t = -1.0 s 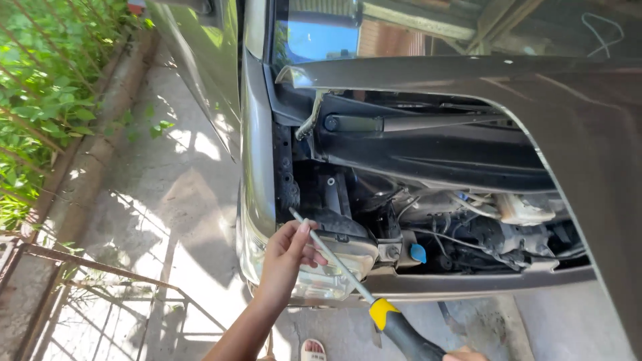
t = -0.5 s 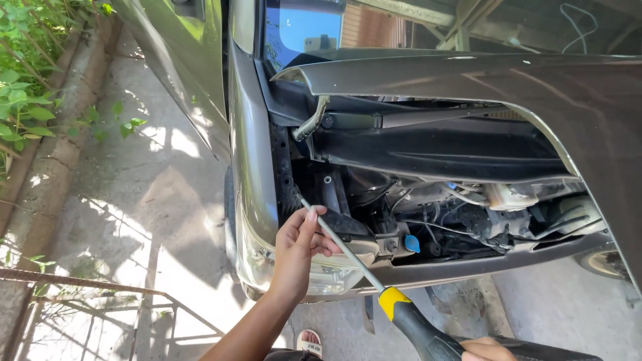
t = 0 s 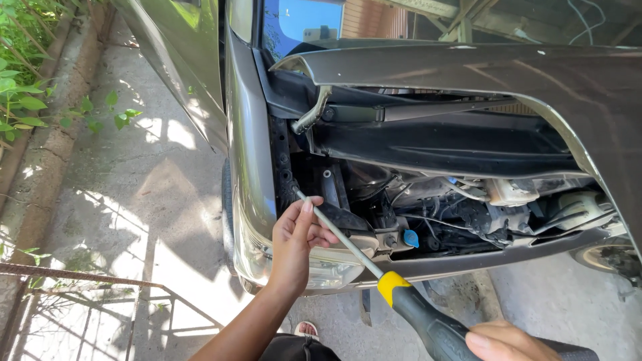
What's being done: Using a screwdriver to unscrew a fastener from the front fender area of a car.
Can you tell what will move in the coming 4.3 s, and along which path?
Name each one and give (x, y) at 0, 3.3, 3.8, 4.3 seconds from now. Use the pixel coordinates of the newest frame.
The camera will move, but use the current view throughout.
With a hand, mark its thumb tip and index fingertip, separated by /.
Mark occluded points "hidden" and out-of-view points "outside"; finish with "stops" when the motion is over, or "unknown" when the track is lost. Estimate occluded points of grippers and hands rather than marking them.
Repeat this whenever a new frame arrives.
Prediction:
yellow and black Stanley screwdriver: (401, 297) (408, 257) (406, 245) (399, 218)
left hand: (310, 203)/(324, 201) (335, 238)/(317, 209) (319, 200)/(327, 194) (320, 194)/(331, 186)

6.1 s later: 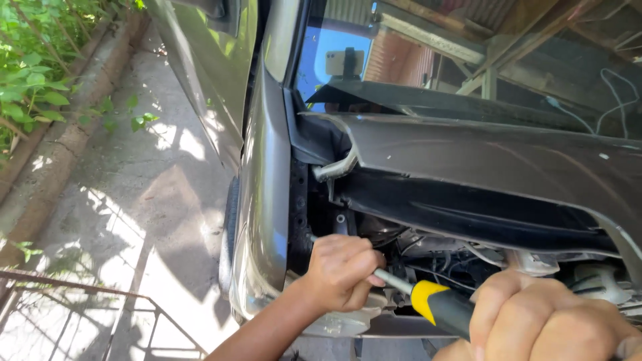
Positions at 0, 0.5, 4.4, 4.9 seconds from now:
yellow and black Stanley screwdriver: (441, 306) (424, 317) (431, 346) (446, 323)
left hand: (380, 268)/(375, 267) (371, 289)/(376, 268) (335, 265)/(329, 234) (310, 243)/(311, 223)
right hand: (555, 297)/(557, 339) (517, 338)/(518, 320) outside outside/(600, 358)

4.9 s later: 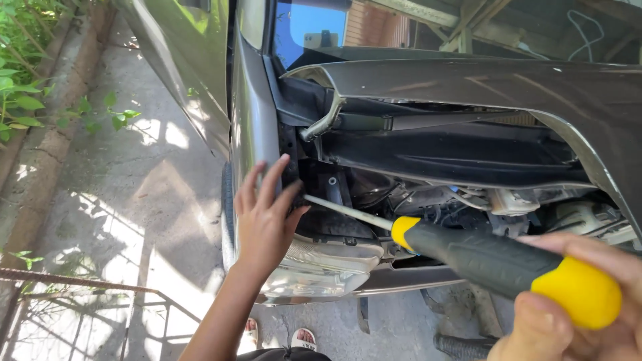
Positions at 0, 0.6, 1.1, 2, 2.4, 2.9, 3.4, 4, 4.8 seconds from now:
yellow and black Stanley screwdriver: (431, 242) (431, 242) (417, 258) (446, 243) (420, 262) (351, 312) (363, 291) (404, 258) (431, 231)
left hand: (305, 204)/(303, 184) (301, 200)/(300, 187) (300, 200)/(300, 191) (302, 199)/(302, 192) (301, 199)/(301, 192) (334, 237)/(343, 216) (346, 202)/(352, 197) (309, 200)/(306, 192) (298, 200)/(304, 193)
right hand: (534, 288)/(563, 244) (575, 302)/(589, 223) (494, 325)/(502, 277) (505, 324)/(563, 247) (522, 262)/(546, 228) (325, 273)/(348, 225) (425, 349)/(422, 321) (492, 301)/(442, 236) (482, 264)/(541, 248)

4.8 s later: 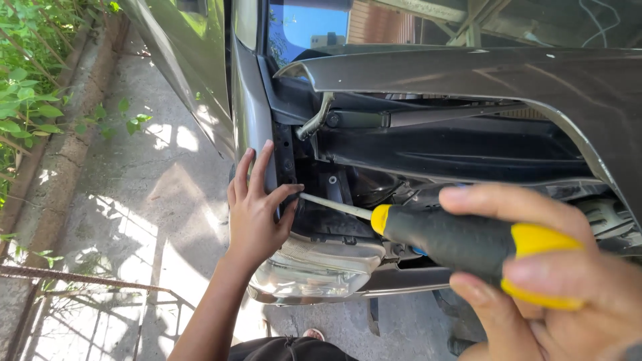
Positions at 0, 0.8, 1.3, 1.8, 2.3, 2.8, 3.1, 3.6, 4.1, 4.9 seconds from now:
yellow and black Stanley screwdriver: (409, 226) (423, 238) (450, 238) (449, 237) (451, 243) (452, 226) (446, 221) (429, 243) (456, 275) (464, 251)
right hand: (463, 260)/(522, 241) (487, 278)/(553, 230) (537, 241)/(593, 240) (475, 279)/(601, 282) (636, 340)/(598, 281) (638, 317)/(557, 206) (609, 299)/(604, 226) (570, 294)/(557, 253) outside outside/(569, 254)

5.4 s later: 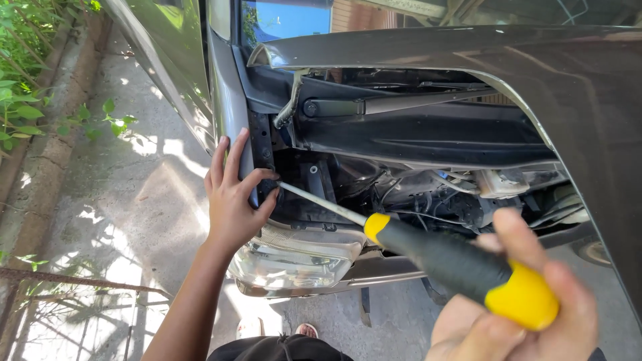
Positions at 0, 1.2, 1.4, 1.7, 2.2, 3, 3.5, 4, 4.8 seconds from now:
yellow and black Stanley screwdriver: (401, 239) (376, 220) (387, 224) (373, 209) (387, 182) (385, 178) (375, 194) (386, 194) (401, 202)
right hand: (519, 305)/(551, 261) (527, 285)/(519, 255) (598, 298)/(538, 269) (607, 285)/(497, 234) (440, 183)/(562, 109) (420, 219)/(547, 145) (444, 235)/(517, 197) (455, 195)/(524, 176) (491, 235)/(465, 224)

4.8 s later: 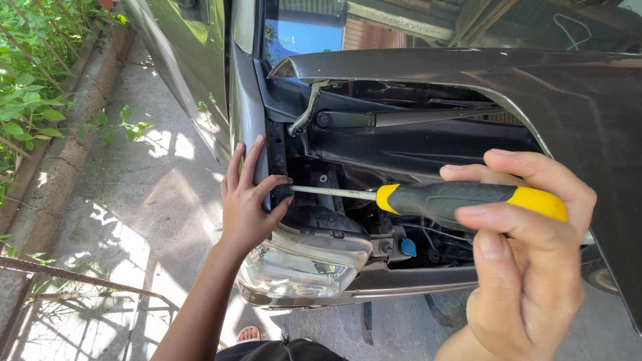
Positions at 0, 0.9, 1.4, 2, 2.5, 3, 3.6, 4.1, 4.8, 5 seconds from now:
yellow and black Stanley screwdriver: (411, 200) (406, 208) (401, 223) (406, 218) (423, 212) (412, 231) (423, 198) (389, 230) (404, 223) (399, 227)
right hand: (493, 229)/(470, 220) (525, 237)/(520, 203) (458, 240)/(510, 210) (512, 273)/(520, 236) (490, 222)/(528, 201) (494, 301)/(507, 245) (497, 208)/(538, 177) (552, 282)/(482, 268) (580, 260)/(526, 260) (568, 274)/(512, 251)

